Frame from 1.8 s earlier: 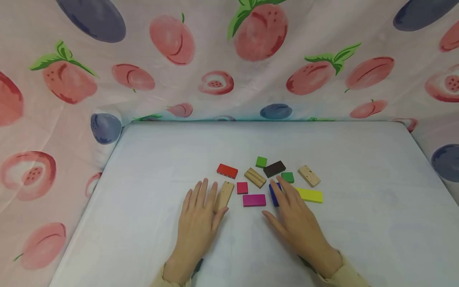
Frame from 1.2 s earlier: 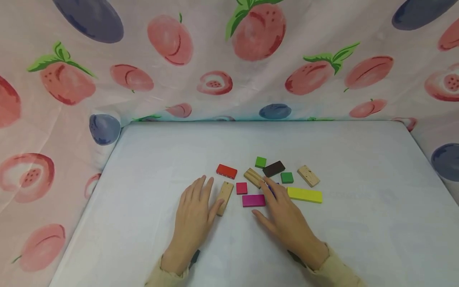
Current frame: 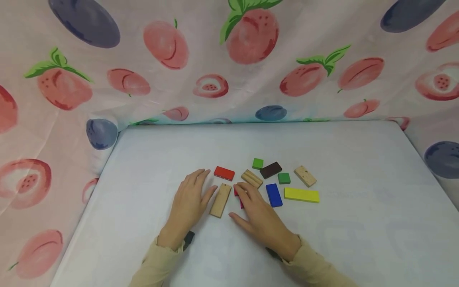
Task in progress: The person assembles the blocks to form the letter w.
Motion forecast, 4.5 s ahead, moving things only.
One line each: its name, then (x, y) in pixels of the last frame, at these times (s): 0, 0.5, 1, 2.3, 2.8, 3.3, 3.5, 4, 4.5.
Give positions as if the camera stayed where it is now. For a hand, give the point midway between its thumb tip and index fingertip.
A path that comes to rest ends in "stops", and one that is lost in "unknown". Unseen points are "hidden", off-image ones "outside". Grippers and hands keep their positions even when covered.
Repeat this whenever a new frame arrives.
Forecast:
left hand: (214, 179) (216, 176) (219, 173) (223, 170) stops
right hand: (232, 202) (228, 202) (225, 202) (221, 204) (221, 206) (222, 206) (222, 205) stops

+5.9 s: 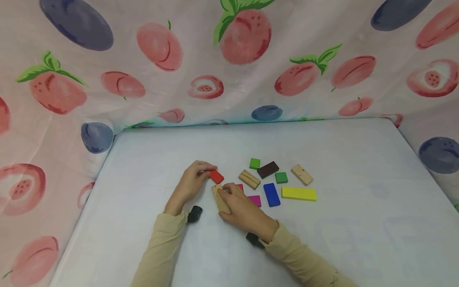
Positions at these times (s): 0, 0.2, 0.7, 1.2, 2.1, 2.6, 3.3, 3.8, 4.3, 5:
right hand: (220, 202) (220, 201) (220, 201) (220, 200) (221, 198) (221, 198) (220, 197) (220, 197) (221, 195) (233, 191)

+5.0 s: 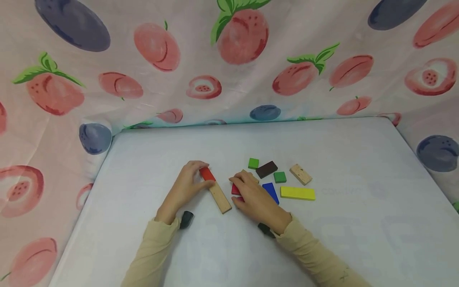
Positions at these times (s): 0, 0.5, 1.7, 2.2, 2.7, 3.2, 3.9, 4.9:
small pink square block: (236, 189) (237, 189) (236, 191) (235, 193) (235, 196) (235, 199) (235, 204) (234, 210)
left hand: (213, 174) (216, 184) unknown
right hand: (232, 191) (235, 191) (233, 191) (234, 194) (233, 198) (234, 200) (233, 205) (232, 212)

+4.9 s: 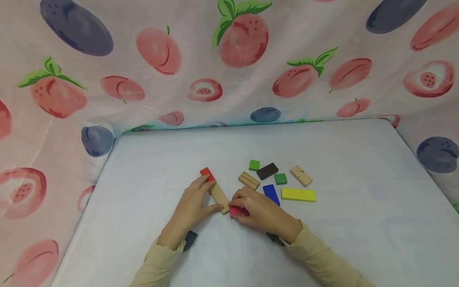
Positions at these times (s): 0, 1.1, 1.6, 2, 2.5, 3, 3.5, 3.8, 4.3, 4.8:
right hand: (233, 213) (233, 217) (233, 217) (233, 218) (233, 218) (238, 212) (248, 208) stops

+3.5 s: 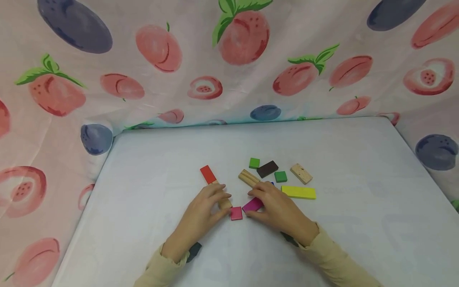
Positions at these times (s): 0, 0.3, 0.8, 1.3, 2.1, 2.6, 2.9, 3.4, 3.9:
magenta rectangular block: (253, 206) (254, 206) (253, 206) (252, 205) (247, 201) (243, 199) stops
left hand: (232, 204) (235, 209) (238, 214) stops
right hand: (249, 206) (252, 206) (252, 208) (251, 208) (246, 203) (243, 201) (241, 201) (241, 201) (242, 197)

